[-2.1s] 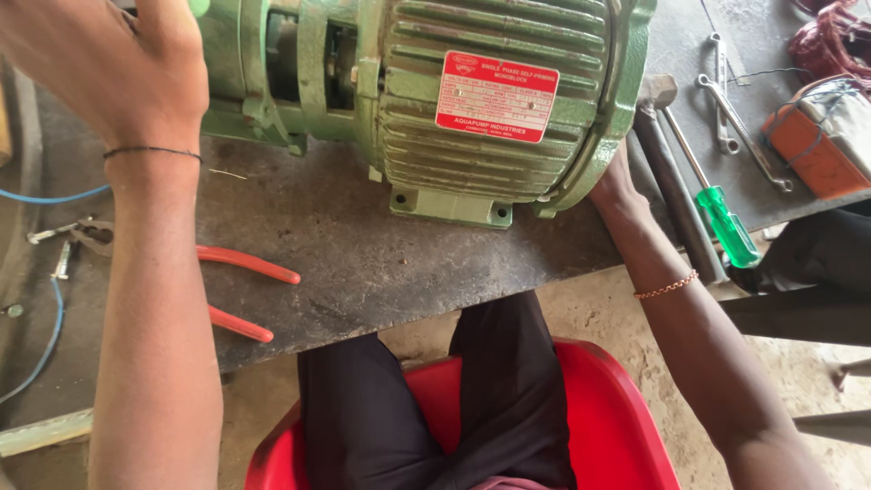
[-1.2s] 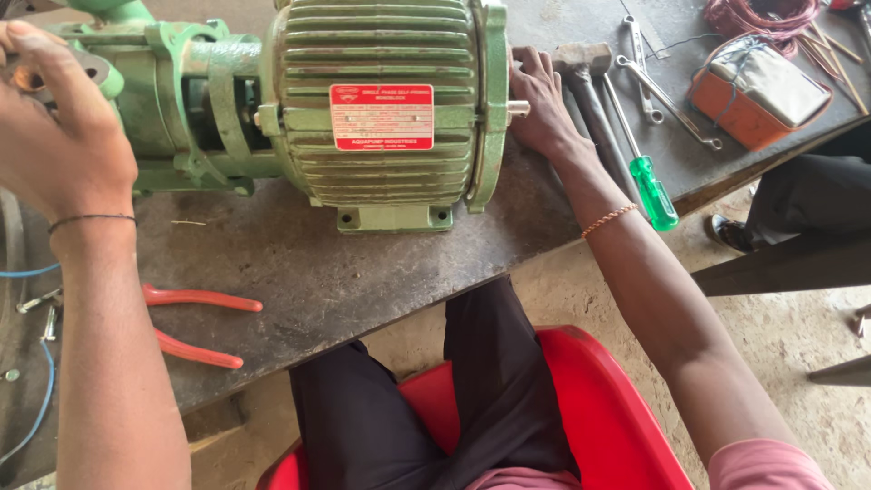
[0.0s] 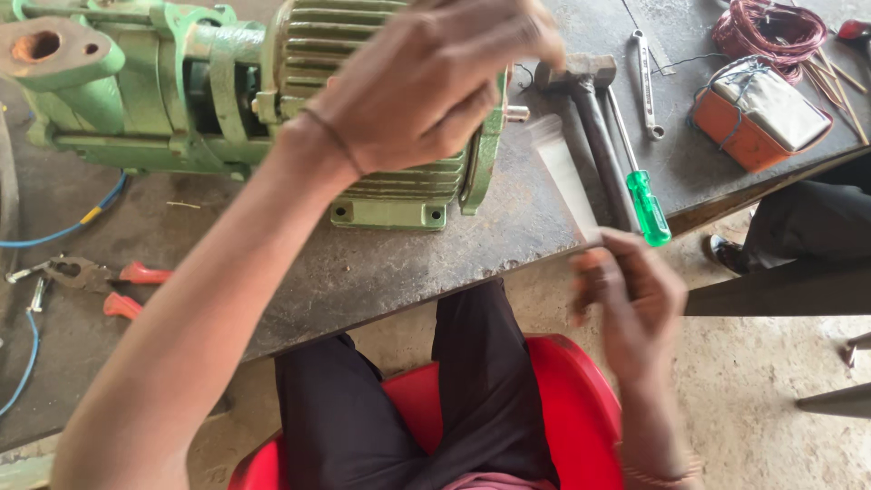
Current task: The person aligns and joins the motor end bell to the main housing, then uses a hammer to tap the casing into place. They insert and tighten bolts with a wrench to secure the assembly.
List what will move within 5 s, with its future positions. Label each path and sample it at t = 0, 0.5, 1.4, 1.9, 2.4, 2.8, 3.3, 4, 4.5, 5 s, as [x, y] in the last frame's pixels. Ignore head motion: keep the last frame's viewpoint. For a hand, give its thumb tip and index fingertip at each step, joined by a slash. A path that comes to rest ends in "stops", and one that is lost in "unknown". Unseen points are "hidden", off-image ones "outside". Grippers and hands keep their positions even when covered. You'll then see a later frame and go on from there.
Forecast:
steel offset ring spanner: [577, 207] [551, 213] [536, 231] [551, 236] [594, 17] [559, 224] [540, 233] [538, 231] [594, 117] [541, 219]
left hand: [498, 51]/[537, 66] [510, 90]/[529, 119] [522, 92]/[514, 124] [502, 66]/[510, 101] [482, 11]/[467, 19] [536, 38]/[479, 9] [533, 36]/[484, 38] [542, 29]/[504, 55] [541, 30]/[495, 45] [533, 40]/outside
right hand: [598, 255]/[591, 237] [539, 261]/[555, 243] [518, 272]/[543, 241] [531, 187]/[529, 166] outside [551, 192]/[565, 164] [526, 177]/[530, 162] [521, 173]/[519, 173] [558, 75]/[551, 124] [535, 186]/[546, 140]

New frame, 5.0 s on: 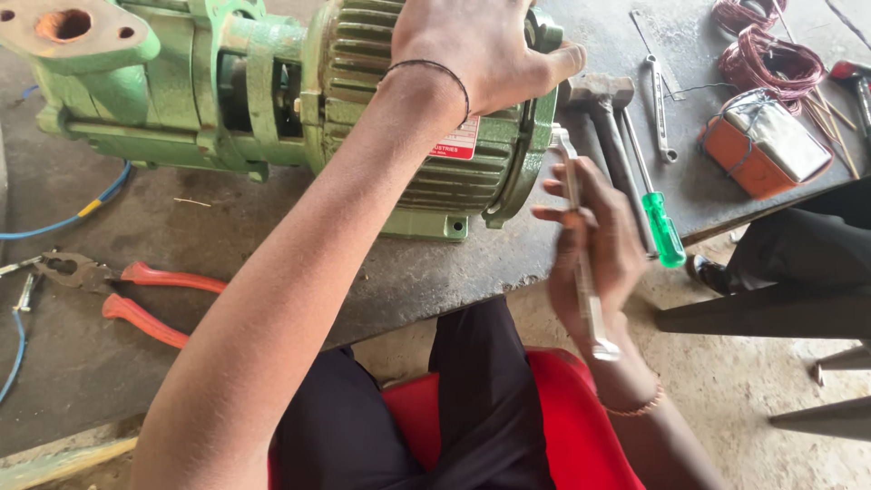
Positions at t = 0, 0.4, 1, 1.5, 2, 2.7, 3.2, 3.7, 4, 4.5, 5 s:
steel offset ring spanner: [580, 241] [573, 249] [578, 256] [572, 254] [613, 249] [568, 252] [565, 253] [570, 256] [569, 254] [645, 203] [606, 176]
left hand: [575, 62]/[526, 6] [578, 60]/[521, 8] [585, 58]/[521, 39] [585, 58]/[524, 59] [589, 55]/[525, 58] [590, 53]/[534, 63] [591, 52]/[536, 62] [589, 50]/[536, 78] [589, 50]/[538, 71] [586, 51]/[547, 74] [569, 57]/[502, 82]
right hand: [576, 208]/[587, 162] [566, 200]/[567, 159] [563, 191]/[548, 177] [562, 195]/[552, 185] [579, 169]/[564, 185] [557, 200]/[547, 198] [559, 195]/[547, 199] [559, 191]/[550, 200] [557, 193]/[549, 195] [613, 137]/[589, 180] [612, 150]/[584, 143]

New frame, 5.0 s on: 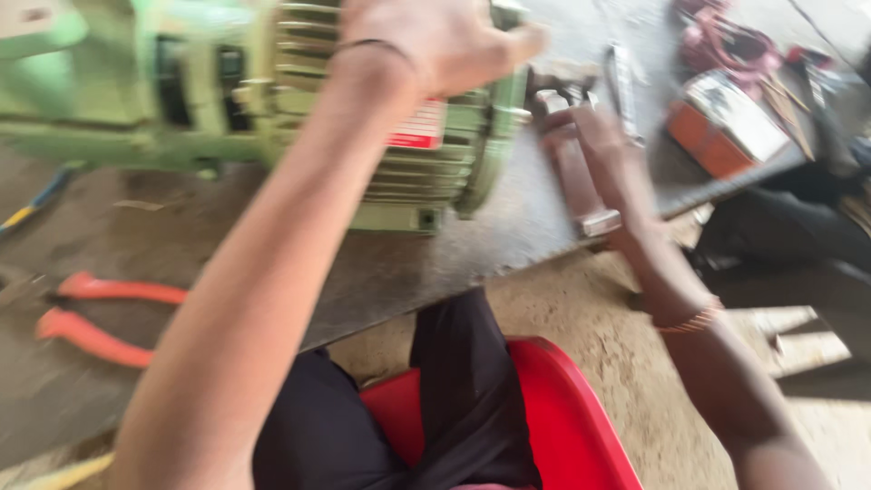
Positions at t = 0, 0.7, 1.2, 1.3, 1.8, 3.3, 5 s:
steel offset ring spanner: [574, 161] [529, 164] stops
steel offset ring spanner: [623, 95] [623, 95] [646, 112] [677, 122] [531, 214] [577, 42] hidden
left hand: [532, 38]/[465, 66] [533, 47]/[466, 8] [531, 41]/[463, 50] [524, 42]/[465, 57] [502, 74]/[545, 106] [505, 22]/[486, 37] [541, 42]/[489, 55]
right hand: [579, 134]/[551, 129] [639, 99]/[652, 96] [648, 125]/[635, 137] [670, 162]/[646, 154] [517, 254]/[535, 199] outside unknown

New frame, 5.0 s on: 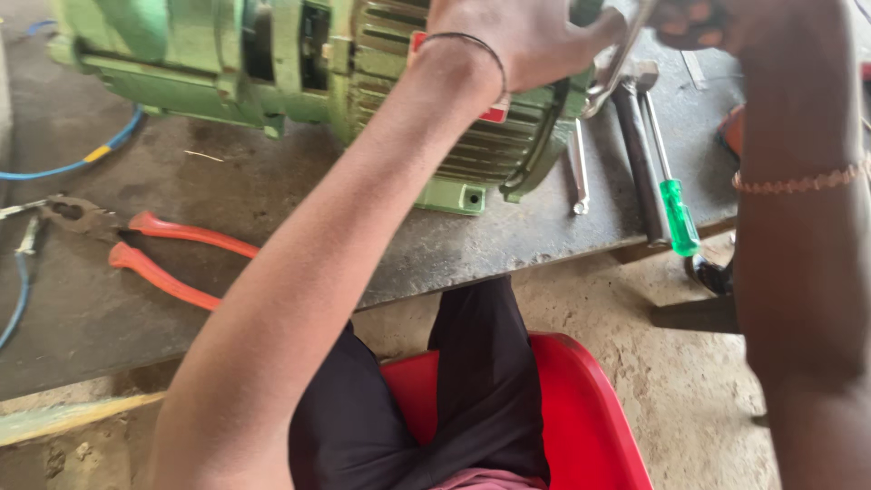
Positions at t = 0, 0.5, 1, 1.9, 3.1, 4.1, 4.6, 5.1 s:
steel offset ring spanner: hidden [623, 210] [624, 242] [720, 7] [626, 18] [605, 225] [731, 145] [691, 50]
left hand: [615, 29]/[556, 41] [611, 31]/[552, 23] [611, 32]/[551, 27] [611, 5]/outside outside [623, 10]/outside [620, 11]/outside outside

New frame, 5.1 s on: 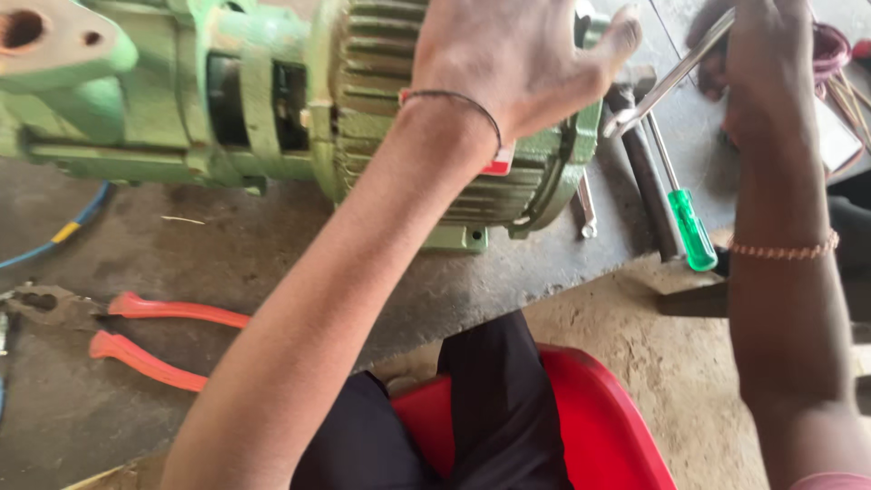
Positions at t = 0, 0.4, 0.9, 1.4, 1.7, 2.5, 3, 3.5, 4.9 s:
steel offset ring spanner: [585, 191] [585, 191] [610, 184] [700, 176] [655, 228] [623, 247] [594, 229] [592, 231] [611, 231]
steel offset ring spanner: [694, 57] [666, 105] stops
left hand: [649, 20]/outside [623, 30]/[538, 63] [606, 76]/[636, 55] [594, 82]/[645, 75] [581, 79]/[628, 93] [593, 100]/[585, 138] [595, 91]/[589, 133] [604, 103]/[599, 131] [589, 40]/[656, 30]
right hand: [707, 39]/[695, 51] [678, 81]/[689, 87] [599, 207]/[603, 183] [652, 235]/[662, 191] [588, 274]/[623, 223] [563, 315]/[604, 249] [544, 276]/[582, 218] [547, 284]/[588, 232] [555, 286]/[584, 230]

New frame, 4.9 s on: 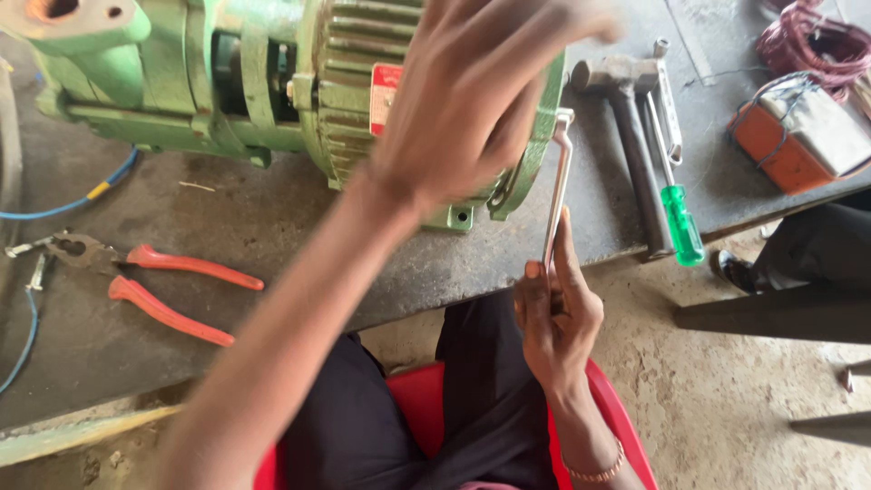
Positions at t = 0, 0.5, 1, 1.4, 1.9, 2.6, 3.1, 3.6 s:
steel offset ring spanner: [557, 204] [543, 216] [518, 205] [533, 157] [530, 134] [540, 110] [565, 14] [626, 35]
steel offset ring spanner: [668, 102] [668, 102] [668, 102] [668, 102] [668, 102] [721, 70] [702, 81] [708, 97]
left hand: [547, 25]/[607, 16] [561, 237]/[567, 236] [515, 214]/[488, 231] [474, 205]/[431, 191] [443, 165]/[405, 140] [485, 130]/[447, 108] [481, 97]/[444, 80] outside
right hand: [532, 270]/[563, 217] [506, 326]/[535, 244] [702, 159]/[726, 138] [673, 124]/[692, 116] [662, 120]/[675, 104] [706, 95]/[698, 96] [549, 129]/[544, 102] [564, 132]/[552, 102]

